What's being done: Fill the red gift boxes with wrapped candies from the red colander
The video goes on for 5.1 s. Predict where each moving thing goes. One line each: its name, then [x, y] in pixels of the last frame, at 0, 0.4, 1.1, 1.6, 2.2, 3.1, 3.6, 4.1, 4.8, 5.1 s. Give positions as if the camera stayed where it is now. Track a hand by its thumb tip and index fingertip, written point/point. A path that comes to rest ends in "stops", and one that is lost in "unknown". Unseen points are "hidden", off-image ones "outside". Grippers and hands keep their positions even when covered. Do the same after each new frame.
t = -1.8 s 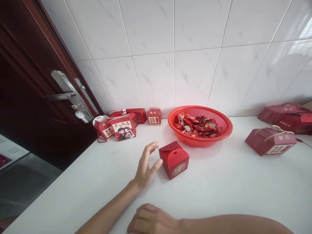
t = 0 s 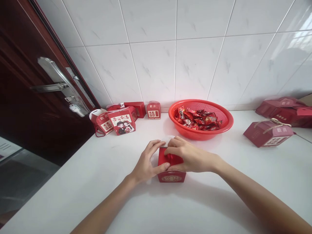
red gift box with gold emblem: [172, 166] [173, 164] [171, 169] [170, 165] [172, 162] [171, 161] [186, 161] [189, 154] [186, 145] [184, 143]
red date snack packet: hidden hidden hidden hidden hidden hidden hidden hidden [194, 102] [185, 106]
left hand: [169, 163]/[166, 143] [171, 166]/[169, 146] [174, 174]/[167, 158] [150, 158]/[158, 155] [150, 152]/[158, 142] [148, 146]/[159, 140] [172, 172]/[160, 139] [182, 174]/[167, 142] [164, 148]/[163, 137] [161, 144]/[161, 144]
right hand: [169, 170]/[167, 161] [188, 165]/[183, 156] [193, 170]/[178, 161] [191, 167]/[179, 157] [194, 135]/[191, 129] [200, 122]/[198, 115] [196, 132]/[189, 118] [194, 119]/[189, 116] [195, 102]/[195, 98] [186, 109]/[187, 105]

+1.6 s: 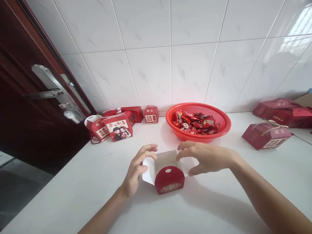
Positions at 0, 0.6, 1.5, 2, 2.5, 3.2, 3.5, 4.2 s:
red gift box with gold emblem: [168, 174] [169, 170] [168, 169] [184, 168] [187, 161] [183, 152] [181, 150] [181, 150]
red date snack packet: hidden hidden hidden hidden hidden [191, 106] [181, 111] [160, 148]
left hand: [146, 166]/[155, 163] [146, 160]/[155, 149] [145, 153]/[156, 146] [171, 180]/[158, 145] [181, 182]/[165, 147] [162, 155]/[160, 142] [159, 149]/[159, 150] [148, 152]/[159, 153]
right hand: [190, 175]/[177, 164] [192, 140]/[189, 133] [198, 126]/[196, 118] [195, 136]/[187, 122] [192, 123]/[187, 120] [192, 106]/[192, 102] [182, 114]/[183, 110] [171, 147]/[163, 157]

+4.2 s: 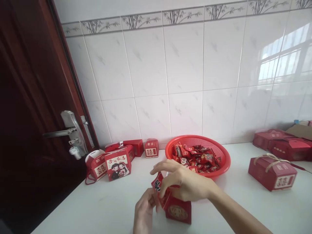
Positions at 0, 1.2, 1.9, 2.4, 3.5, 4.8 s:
red date snack packet: [160, 190] outside outside outside stops
left hand: [147, 195]/[159, 197] outside [186, 215]/outside [187, 216]/outside stops
right hand: [171, 188]/[162, 202] [203, 161]/[196, 154] [182, 164]/[182, 161] [190, 171]/[189, 165] [195, 171]/[193, 165] [184, 155]/[183, 155]

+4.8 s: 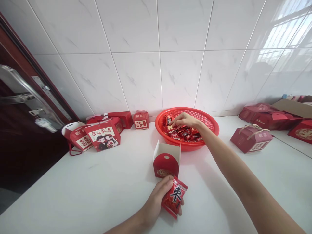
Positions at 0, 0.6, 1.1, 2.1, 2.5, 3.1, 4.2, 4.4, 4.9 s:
small dark wrapped candy: hidden hidden hidden hidden hidden hidden [172, 122] [173, 119] [178, 127]
left hand: [173, 179]/[175, 190] [172, 177]/[178, 185] [173, 177]/[178, 185] [173, 178]/[178, 187] [173, 178]/[178, 187] [173, 178]/[178, 186] [174, 178]/[179, 186] [173, 178]/[180, 179] [173, 178]/[181, 177]
right hand: [174, 127]/[172, 127] [178, 126]/[173, 123] [183, 121]/[178, 124] [180, 140]/[182, 137] unknown

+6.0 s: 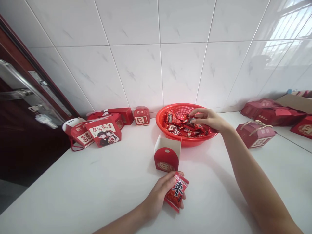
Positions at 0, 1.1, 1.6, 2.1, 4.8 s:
left hand: [176, 176]/[183, 177] [174, 174]/[184, 180] [176, 175]/[184, 183] [176, 176]/[182, 185] [174, 177]/[183, 180]
right hand: [191, 122]/[191, 118] [189, 124]/[189, 121] [192, 121]/[192, 118] [193, 119]/[191, 117] [169, 105]/[175, 116]

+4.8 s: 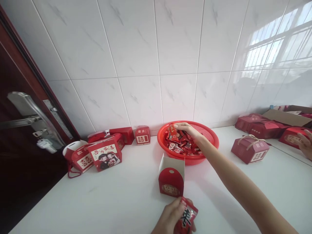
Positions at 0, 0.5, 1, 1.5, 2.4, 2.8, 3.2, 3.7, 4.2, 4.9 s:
red date snack packet: [185, 217] [185, 218] [182, 232] outside [174, 227] [171, 225] [170, 221] [167, 207] [164, 202] [163, 202]
small orange-red wrapped candy: [179, 133] [188, 201] [177, 213] [173, 220] [175, 203] [173, 197] [178, 202] [181, 197] [181, 195] [183, 192]
small dark wrapped candy: hidden [212, 208] [202, 216] [202, 214] [205, 207] [200, 208] [197, 201] [198, 196] [187, 166] [174, 183]
long shiny red wrapped candy: hidden [229, 209] [220, 211] [217, 208] [220, 204] [216, 206] [215, 204] [215, 198] [205, 175] [209, 192]
left hand: [182, 201]/[190, 205] [183, 198]/[194, 212] [188, 217]/[193, 213] [186, 222]/[191, 217] [174, 205]/[183, 218] [173, 201]/[178, 216] [179, 202]/[180, 219] [180, 198]/[181, 204] [178, 196]/[182, 203] [177, 194]/[184, 198]
right hand: [171, 126]/[177, 135] [193, 207]/[192, 210] [180, 217]/[174, 225] [177, 221]/[177, 225] [182, 204]/[184, 212] [179, 204]/[186, 202] [176, 191]/[191, 198] [180, 185]/[194, 192] [185, 159]/[183, 160] [172, 180]/[175, 180]

